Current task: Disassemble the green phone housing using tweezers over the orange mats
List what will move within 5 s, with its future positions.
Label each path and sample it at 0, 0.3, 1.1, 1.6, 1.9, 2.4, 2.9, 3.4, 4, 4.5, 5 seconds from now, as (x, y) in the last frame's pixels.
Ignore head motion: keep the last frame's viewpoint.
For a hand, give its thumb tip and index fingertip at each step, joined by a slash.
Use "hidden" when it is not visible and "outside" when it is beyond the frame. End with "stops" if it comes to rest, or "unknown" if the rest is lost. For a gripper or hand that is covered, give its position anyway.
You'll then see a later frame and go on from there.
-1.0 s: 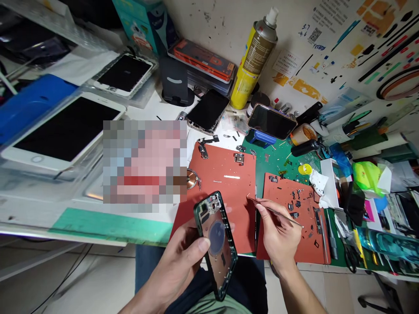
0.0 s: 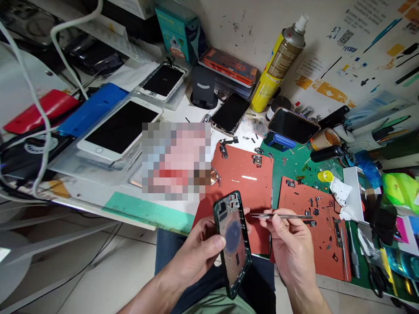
green phone housing: (233, 242) (242, 243) (241, 238) (243, 239) (244, 238) (246, 237) (246, 236) (246, 233) (245, 229) stops
metal tweezers: (280, 216) (291, 216) (294, 218) (292, 265) (287, 270) (283, 267) (283, 267) (284, 272) (283, 273) (279, 270) (274, 267)
left hand: (225, 237)/(242, 218) (251, 255)/(253, 238) (238, 242)/(244, 221) (243, 243)/(240, 221) (246, 244)/(240, 213) (251, 245)/(244, 214) (252, 246)/(245, 214) (254, 249)/(241, 217) (253, 251)/(240, 217) (257, 252)/(242, 217) (256, 255)/(241, 218)
right hand: (276, 216)/(274, 214) (278, 220)/(280, 214) (280, 219)/(280, 216) (262, 243)/(268, 239) (262, 241)/(262, 239) (261, 242)/(259, 237) (261, 242)/(260, 238) (261, 244)/(256, 234) (262, 244)/(255, 233) (266, 247)/(252, 231) (264, 246)/(251, 232)

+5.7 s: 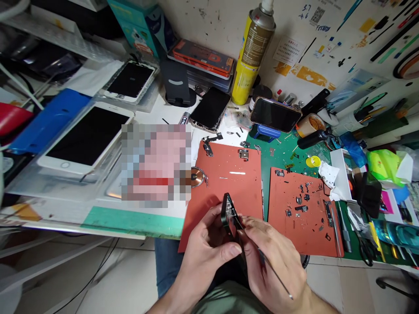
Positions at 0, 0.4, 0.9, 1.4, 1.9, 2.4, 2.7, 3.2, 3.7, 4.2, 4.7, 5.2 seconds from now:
green phone housing: (231, 222) (228, 240) (226, 242) (226, 242) (229, 241) (230, 237) (231, 237) (232, 238) (231, 256) outside outside (259, 286)
metal tweezers: (268, 263) (274, 213) (268, 210) (268, 210) (270, 208) (270, 208) (271, 209) (273, 210) (279, 223) (295, 271) (306, 296) (345, 271)
left hand: (240, 244)/(230, 216) (219, 236)/(223, 219) (220, 236)/(224, 224) (221, 234)/(226, 224) (225, 236)/(231, 224) (232, 241)/(237, 214) (236, 244)/(239, 212) (230, 236)/(234, 216) (216, 246)/(225, 237) outside/(256, 283) outside/(272, 306) (234, 250)/(276, 252)
right hand: (254, 241)/(241, 231) (264, 216)/(266, 212) (260, 212)/(261, 209) (258, 213)/(259, 210) (259, 211)/(261, 209) (259, 211)/(260, 212) (258, 212)/(260, 212) (259, 213)/(261, 210) (264, 225)/(258, 224) (279, 264)/(270, 261) (292, 283)/(285, 281) (342, 298)/(325, 280)

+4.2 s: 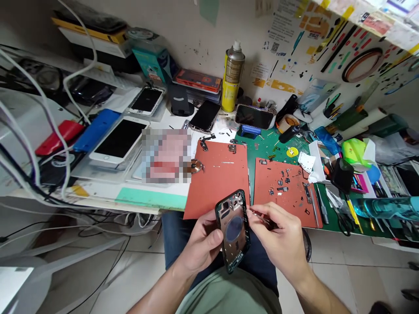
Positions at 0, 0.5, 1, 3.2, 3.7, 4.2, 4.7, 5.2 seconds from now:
green phone housing: (233, 230) (242, 245) (238, 229) hidden (214, 189) (223, 185) (227, 185) (227, 192)
metal tweezers: (263, 218) (269, 230) (301, 219) (288, 184) (287, 181) (278, 198) (274, 204) (267, 199)
left hand: (223, 232)/(232, 217) (233, 245)/(241, 228) (219, 204)/(252, 210) unknown
right hand: (253, 215)/(246, 213) (259, 222)/(255, 223) (297, 235)/(290, 229) (278, 181)/(276, 180) (277, 178)/(274, 177) (267, 197)/(269, 196) (261, 201)/(264, 199) (254, 196)/(257, 195)

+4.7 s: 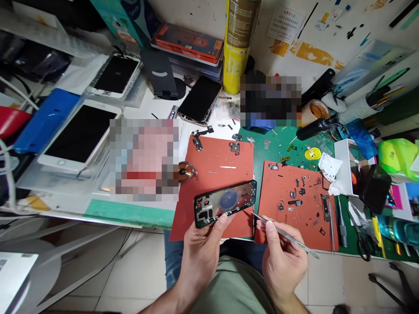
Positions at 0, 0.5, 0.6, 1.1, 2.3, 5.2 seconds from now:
metal tweezers: (285, 235) (275, 222) (275, 221) (274, 221) (276, 221) (340, 228)
right hand: (268, 226)/(272, 224) (260, 217)/(263, 217) (260, 217)/(263, 216) (260, 218)/(263, 217) (261, 217)/(265, 217) (334, 243)/(328, 233)

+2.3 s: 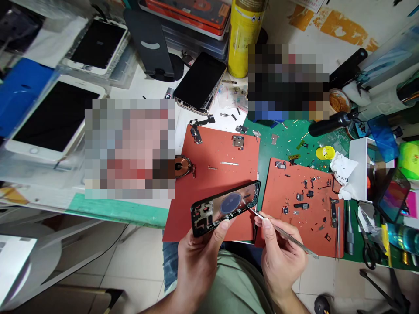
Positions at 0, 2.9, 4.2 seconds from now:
green phone housing: (226, 208) hidden (235, 253)
metal tweezers: (283, 232) (352, 239) (372, 287)
right hand: (264, 222)/(268, 222) (342, 254)/(335, 240) (275, 269)/(264, 251)

